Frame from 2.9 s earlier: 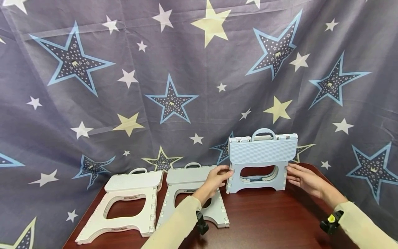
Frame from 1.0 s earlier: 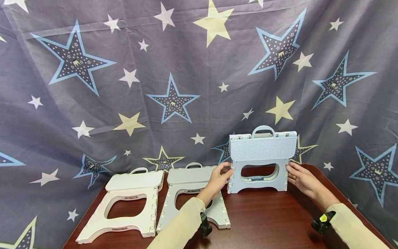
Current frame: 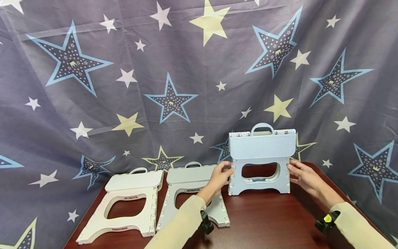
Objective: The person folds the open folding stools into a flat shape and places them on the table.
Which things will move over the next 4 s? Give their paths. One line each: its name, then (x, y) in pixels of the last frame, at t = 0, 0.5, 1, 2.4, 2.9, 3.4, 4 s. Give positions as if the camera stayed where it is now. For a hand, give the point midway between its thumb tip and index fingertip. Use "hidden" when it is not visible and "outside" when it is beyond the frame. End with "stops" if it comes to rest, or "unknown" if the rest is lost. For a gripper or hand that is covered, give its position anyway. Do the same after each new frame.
light blue folding stool: (261, 160) (262, 161) (261, 161) (260, 169) (259, 171) (259, 173) (260, 175)
left hand: (228, 166) (229, 168) (229, 170) (230, 180) (228, 181) (228, 183) (228, 185)
right hand: (281, 163) (282, 164) (278, 163) (279, 173) (278, 174) unknown

